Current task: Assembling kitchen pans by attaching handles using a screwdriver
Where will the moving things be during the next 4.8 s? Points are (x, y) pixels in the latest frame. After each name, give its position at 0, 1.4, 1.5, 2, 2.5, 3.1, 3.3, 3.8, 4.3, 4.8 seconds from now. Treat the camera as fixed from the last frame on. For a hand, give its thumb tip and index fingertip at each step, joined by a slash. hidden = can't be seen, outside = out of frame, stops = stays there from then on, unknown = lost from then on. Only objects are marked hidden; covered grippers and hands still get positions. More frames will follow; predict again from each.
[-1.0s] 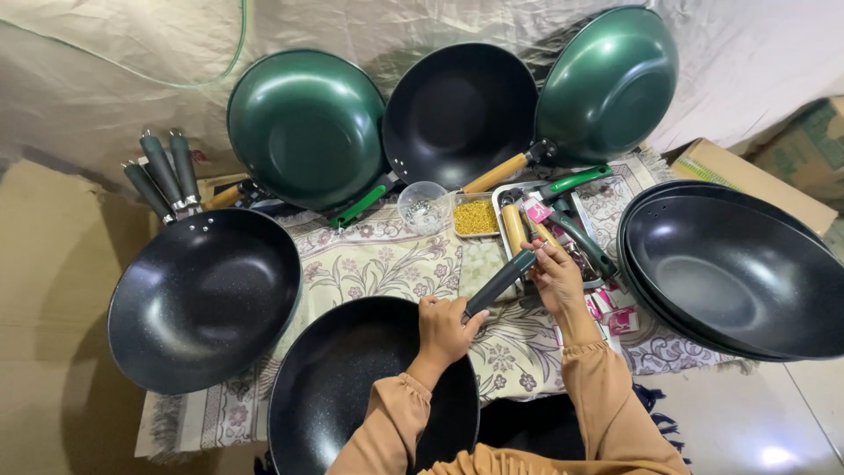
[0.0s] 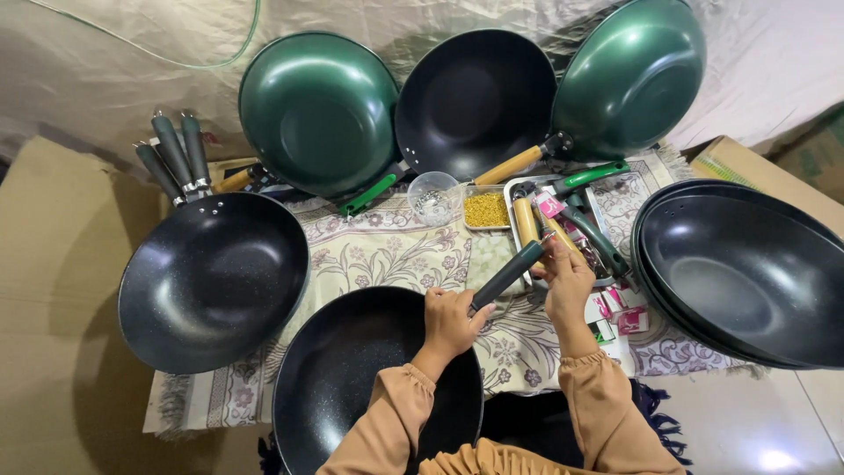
right hand: (559, 240)/(551, 240) (547, 239)/(553, 237) (547, 240)/(555, 244) (550, 236)/(553, 243) (566, 234)/(554, 244) (552, 236)/(554, 239) (568, 236)/(553, 241) (542, 236)/(557, 235) (560, 242)/(554, 235) (550, 237)/(554, 234)

